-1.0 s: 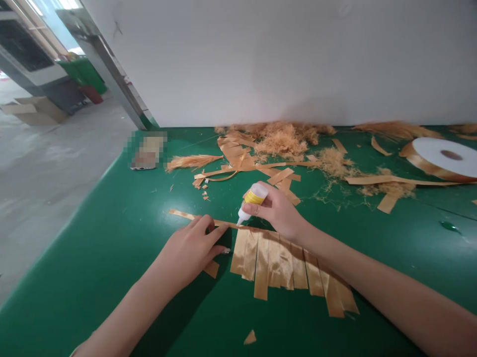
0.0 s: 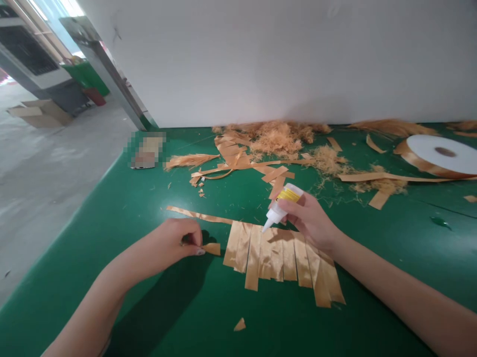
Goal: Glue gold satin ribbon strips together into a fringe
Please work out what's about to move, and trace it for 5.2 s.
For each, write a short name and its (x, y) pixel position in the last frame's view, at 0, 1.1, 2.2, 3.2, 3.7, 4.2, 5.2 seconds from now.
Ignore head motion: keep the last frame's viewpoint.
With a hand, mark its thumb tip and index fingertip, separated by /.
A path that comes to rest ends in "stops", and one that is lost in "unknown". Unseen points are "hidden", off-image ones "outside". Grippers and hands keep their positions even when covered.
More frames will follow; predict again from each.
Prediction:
white glue bottle with yellow label: (283, 204) (282, 219) (284, 217) (296, 229) (292, 237) (285, 236) (268, 200)
short gold satin ribbon strip: (209, 249) (234, 217) hidden (246, 221) (252, 224) (253, 235) (251, 233)
left hand: (203, 246)/(196, 252) (227, 209)/(233, 214) (229, 213)/(232, 213) (246, 232)/(239, 233) (254, 233)/(244, 240) (247, 253)/(251, 250) (255, 263)/(264, 251)
right hand: (276, 201)/(275, 202) (274, 219)/(273, 215) (276, 217)/(276, 215) (295, 215)/(271, 223) (293, 225)/(263, 228) (279, 227)/(263, 232) (257, 205)/(263, 203)

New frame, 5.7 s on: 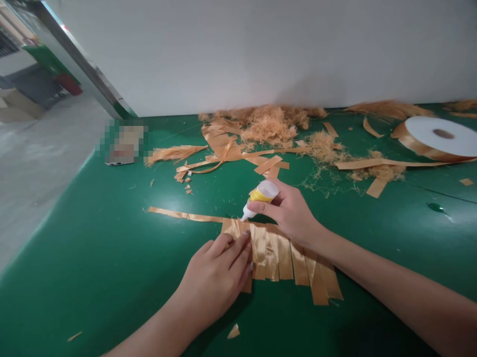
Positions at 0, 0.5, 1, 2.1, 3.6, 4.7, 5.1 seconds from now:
white glue bottle with yellow label: (259, 198) (262, 200) (282, 186) (279, 190) stops
short gold satin ribbon strip: (241, 231) (241, 231) (243, 234) (230, 234) (205, 225) (213, 227) (214, 230)
left hand: (247, 265)/(256, 250) (248, 266)/(257, 251) (257, 273)/(255, 254) (223, 255)/(237, 248) (196, 234)/(208, 227) (210, 237)/(209, 233) (211, 241)/(208, 247)
right hand: (247, 203)/(260, 203) (246, 209)/(264, 208) (273, 187)/(279, 186) (282, 178)/(279, 187) (278, 181)/(277, 188) stops

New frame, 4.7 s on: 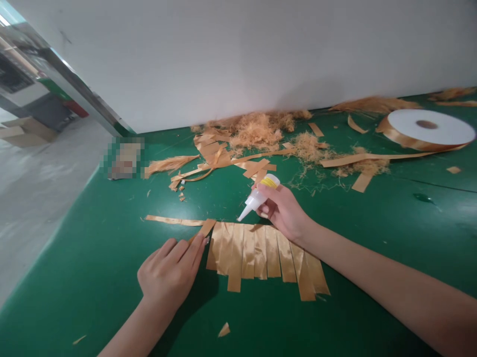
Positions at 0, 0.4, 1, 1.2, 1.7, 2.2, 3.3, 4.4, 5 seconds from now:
white glue bottle with yellow label: (261, 193) (261, 195) (261, 194) (260, 194) (236, 237) (237, 237) (235, 236) (318, 202) (312, 208)
short gold satin ribbon strip: (203, 232) (205, 234) (204, 240) (204, 241) (206, 240) (207, 241) (209, 241) (210, 238) (204, 240)
left hand: (200, 241)/(199, 238) (202, 245)/(199, 250) (209, 247)/(208, 228) (209, 246)/(210, 223) (210, 248)/(211, 224) (210, 245)/(211, 222) (213, 244)/(213, 224) (212, 252)/(208, 225) (178, 219)/(173, 215)
right hand: (258, 185)/(258, 190) (258, 184)/(258, 190) (257, 187)/(257, 192) (256, 188)/(257, 191) (244, 244)/(221, 239) (238, 246)/(223, 248) (240, 245)/(221, 243) (307, 215)/(300, 208) (295, 236)/(298, 212)

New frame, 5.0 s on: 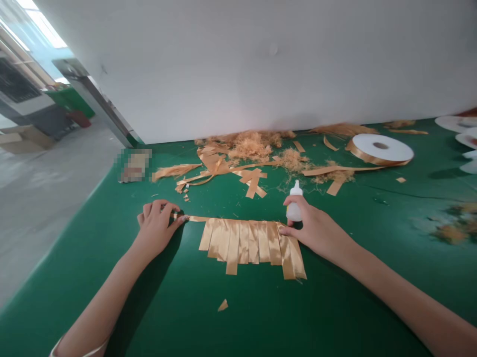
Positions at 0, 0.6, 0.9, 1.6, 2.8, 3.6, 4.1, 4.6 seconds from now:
white glue bottle with yellow label: (295, 205) (295, 204) (296, 203) (294, 199) (307, 189) (251, 238) (255, 240) (256, 240)
gold satin ribbon fringe: (251, 243) (250, 244) (249, 244) (250, 242) (279, 235) (282, 228) (280, 221) (279, 220)
short gold satin ribbon strip: (206, 236) (206, 235) (206, 235) (206, 232) (239, 248) (241, 250) (243, 252) (243, 253)
left hand: (184, 216)/(179, 213) (185, 215)/(180, 222) (184, 213)/(178, 221) (181, 211)/(175, 219) (207, 231)/(205, 231) (227, 253)/(230, 235) stops
right hand: (282, 228)/(284, 209) (283, 222)/(285, 210) (284, 221)/(287, 206) (278, 215)/(286, 202) (298, 208)/(297, 195) (255, 256)/(241, 248) (257, 253)/(245, 247) (260, 252)/(247, 248)

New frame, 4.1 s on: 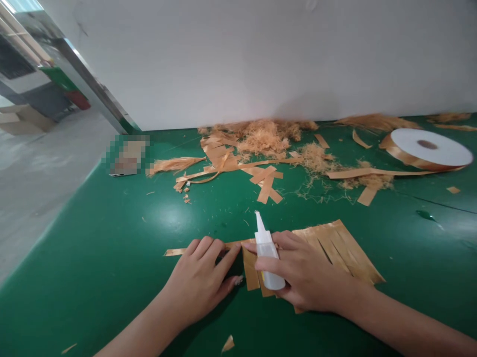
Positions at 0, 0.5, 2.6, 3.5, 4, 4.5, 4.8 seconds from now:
white glue bottle with yellow label: (269, 259) (270, 259) hidden (388, 182) outside outside outside
gold satin ribbon fringe: (309, 245) (308, 243) (304, 266) (304, 265) stops
left hand: (237, 273)/(238, 246) (237, 274)/(236, 248) (203, 240)/(209, 237) (194, 234)/(199, 229) (198, 236)/(201, 232) stops

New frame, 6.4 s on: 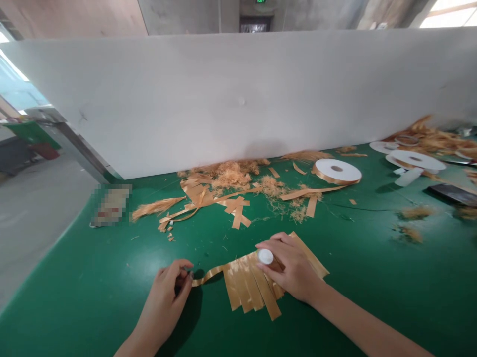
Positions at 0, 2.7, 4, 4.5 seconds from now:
gold satin ribbon fringe: (262, 279) (273, 275) (274, 285) (275, 278)
short gold satin ribbon strip: (232, 289) (232, 291) (231, 298) (232, 293)
left hand: (190, 275)/(192, 271) (182, 266)/(180, 265) (189, 277)/(184, 273) (192, 273)/(184, 269)
right hand: (262, 261)/(256, 249) (364, 213)/(367, 208) (311, 216)/(319, 188) (394, 209)/(398, 175)

